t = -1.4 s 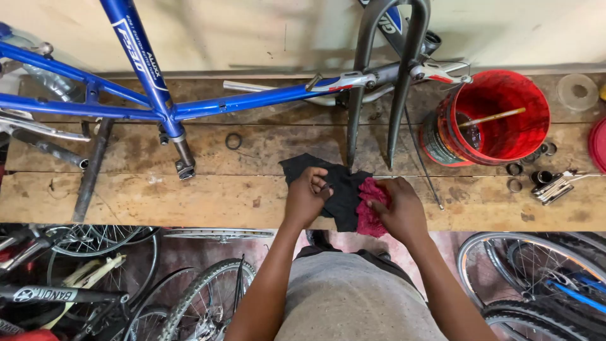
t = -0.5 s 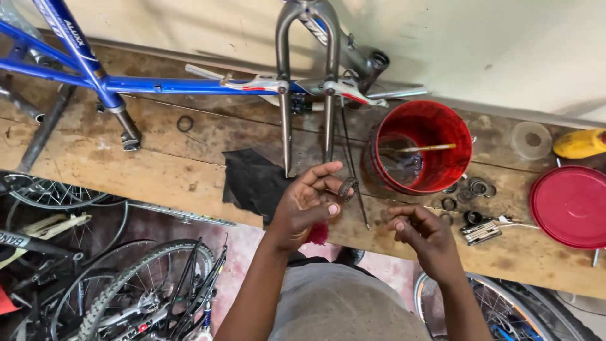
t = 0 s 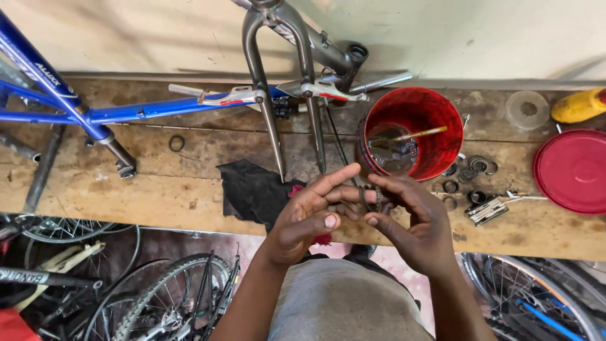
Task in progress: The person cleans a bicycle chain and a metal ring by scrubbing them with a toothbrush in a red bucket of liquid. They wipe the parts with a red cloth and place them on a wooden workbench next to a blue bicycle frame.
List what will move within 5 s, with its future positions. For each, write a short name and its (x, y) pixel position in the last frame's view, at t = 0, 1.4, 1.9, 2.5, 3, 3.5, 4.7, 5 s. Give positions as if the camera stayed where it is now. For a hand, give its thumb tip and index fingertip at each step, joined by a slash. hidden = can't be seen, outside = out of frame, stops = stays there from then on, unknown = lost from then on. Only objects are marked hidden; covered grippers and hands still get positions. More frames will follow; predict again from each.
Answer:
red bucket: (411, 135) (411, 135) (411, 135) (411, 135) (411, 135) (411, 135) (409, 182) (394, 175)
caged ball bearing ring: (370, 198) (392, 207) (383, 218) (369, 209) hidden hidden hidden hidden
left hand: (334, 226)/(358, 167) (335, 221)/(341, 193) (360, 229)/(360, 208) (364, 209)/(362, 199) (358, 209)/(358, 197) (348, 198)/(345, 187) (373, 201)/(358, 183) (352, 186)/(344, 172)
right hand: (366, 216)/(373, 176) (406, 227)/(378, 192) (388, 233)/(376, 198) (377, 221)/(359, 202) (406, 161)/(408, 154) (421, 153)/(417, 135) (424, 189)/(425, 191) (406, 196)/(404, 187)

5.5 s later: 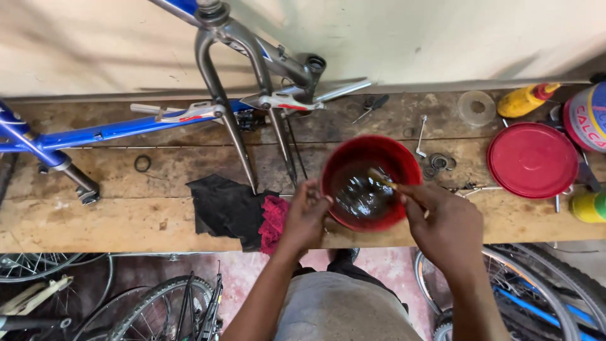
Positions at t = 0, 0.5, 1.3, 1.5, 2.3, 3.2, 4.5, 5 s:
red bucket: (370, 183) (377, 165) (384, 161) (382, 158) (376, 158) (380, 162) (375, 164) (375, 162)
left hand: (328, 198)/(322, 183) (338, 187)/(324, 166) (351, 177)/(336, 149) (346, 173)/(330, 148) (339, 173)/(324, 147) (343, 176)/(327, 149) (333, 175)/(320, 150) (335, 173)/(321, 147)
right hand: (406, 201)/(398, 189) (409, 201)/(399, 185) (380, 187)/(388, 189) (366, 174)/(377, 178) (365, 167)/(374, 171) (373, 165)/(378, 172) (366, 176)/(362, 170) (387, 180)/(389, 168)

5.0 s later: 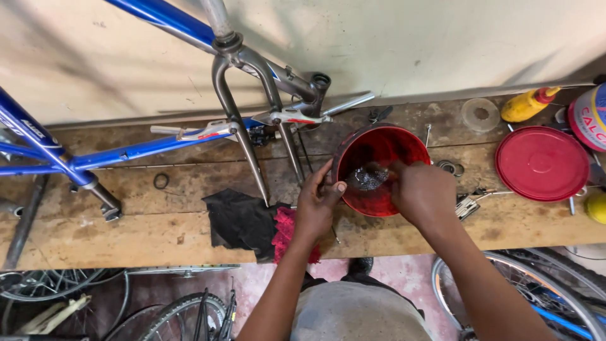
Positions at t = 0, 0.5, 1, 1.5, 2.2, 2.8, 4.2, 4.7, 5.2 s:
red bucket: (381, 170) (387, 169) (388, 170) (388, 170) (391, 172) (391, 174) (369, 150) stops
left hand: (343, 183)/(329, 159) (349, 180)/(335, 156) (351, 182)/(337, 157) (351, 183)/(336, 158) (354, 182)/(341, 158) (355, 186)/(341, 161) (326, 184)/(322, 172) (283, 229)/(278, 224) (296, 236)/(288, 212)
right hand: (394, 187)/(395, 176) (388, 191)/(396, 192) (394, 181)/(403, 190) (389, 182)/(401, 179) (412, 180)/(415, 181) (381, 178)/(388, 179) (330, 216)/(323, 210) (301, 240)/(301, 235) (281, 244)/(293, 246)

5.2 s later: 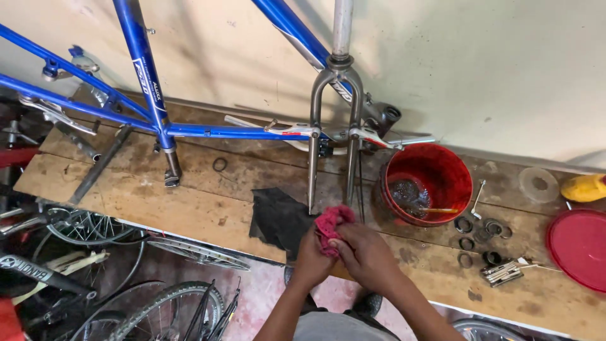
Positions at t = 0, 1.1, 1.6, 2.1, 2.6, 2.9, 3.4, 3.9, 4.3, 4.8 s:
red cloth: (331, 227) (322, 196) (319, 228) (304, 199) (275, 204) (267, 219) (280, 205) (299, 227) (288, 224) (272, 221)
left hand: (341, 241)/(339, 216) (316, 213)/(319, 198) (287, 205)/(323, 211) (305, 196)/(311, 187) (266, 187)/(277, 192) (246, 189)/(280, 198) (285, 195)/(289, 197) (293, 198)/(297, 208) (252, 192)/(256, 192) (219, 170)/(215, 165)
right hand: (331, 242)/(339, 247) (319, 253)/(314, 242) (347, 224)/(336, 219) (303, 221)/(302, 196) (270, 229)/(266, 236) (271, 219)/(268, 216) (287, 195)/(287, 199) (309, 198)/(308, 213) (298, 220)/(303, 208) (275, 212)/(279, 205)

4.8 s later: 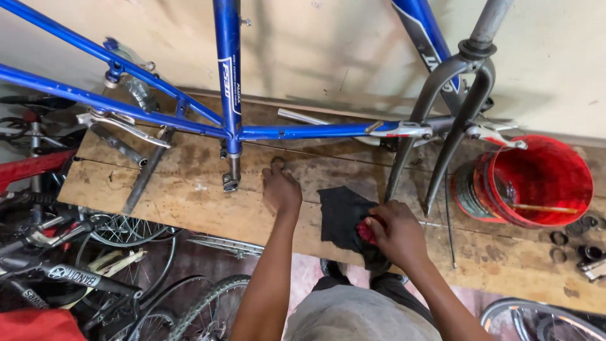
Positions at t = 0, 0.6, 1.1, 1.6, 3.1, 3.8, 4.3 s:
thin dark metal ring: (277, 164) (317, 177) (329, 184) (388, 200) (534, 224) (522, 211) (494, 216)
left hand: (288, 174)/(282, 168) (312, 184)/(307, 178) (334, 183)/(332, 178) (377, 192)/(389, 198) (548, 232)/(537, 225) (547, 229)/(536, 225) (509, 216)/(509, 224)
right hand: (368, 221)/(370, 213) (347, 206)/(349, 202) (365, 202)/(361, 199) (411, 204)/(406, 212) (573, 237)/(560, 242) (567, 221)/(558, 237) (522, 216)/(524, 232)

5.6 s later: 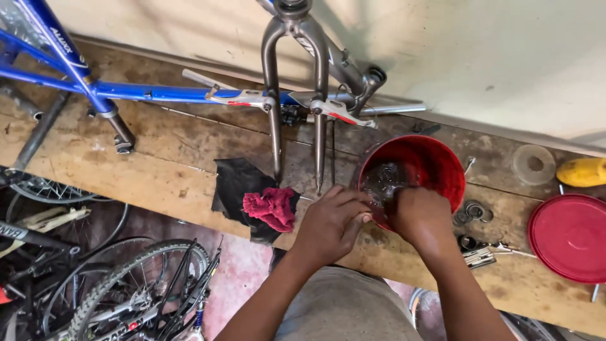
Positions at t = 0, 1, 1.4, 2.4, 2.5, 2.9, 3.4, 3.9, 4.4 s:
yellow toothbrush: hidden (395, 180) (428, 182) (430, 176) (431, 180) (425, 174) (419, 173) stops
thin dark metal ring: hidden (374, 189) (397, 161) (403, 165) stops
left hand: (368, 213)/(370, 216) (367, 188)/(370, 194) (391, 158)/(391, 163) (394, 163)/(397, 169) (392, 162)/(394, 167) (407, 170)/(404, 160) stops
right hand: (394, 205)/(404, 213) (399, 198)/(400, 188) (445, 208)/(440, 198) (457, 192)/(448, 187) (455, 197)/(447, 194) (442, 194)/(434, 179) (437, 200)/(430, 179) (433, 201)/(424, 180) (433, 204)/(423, 181)

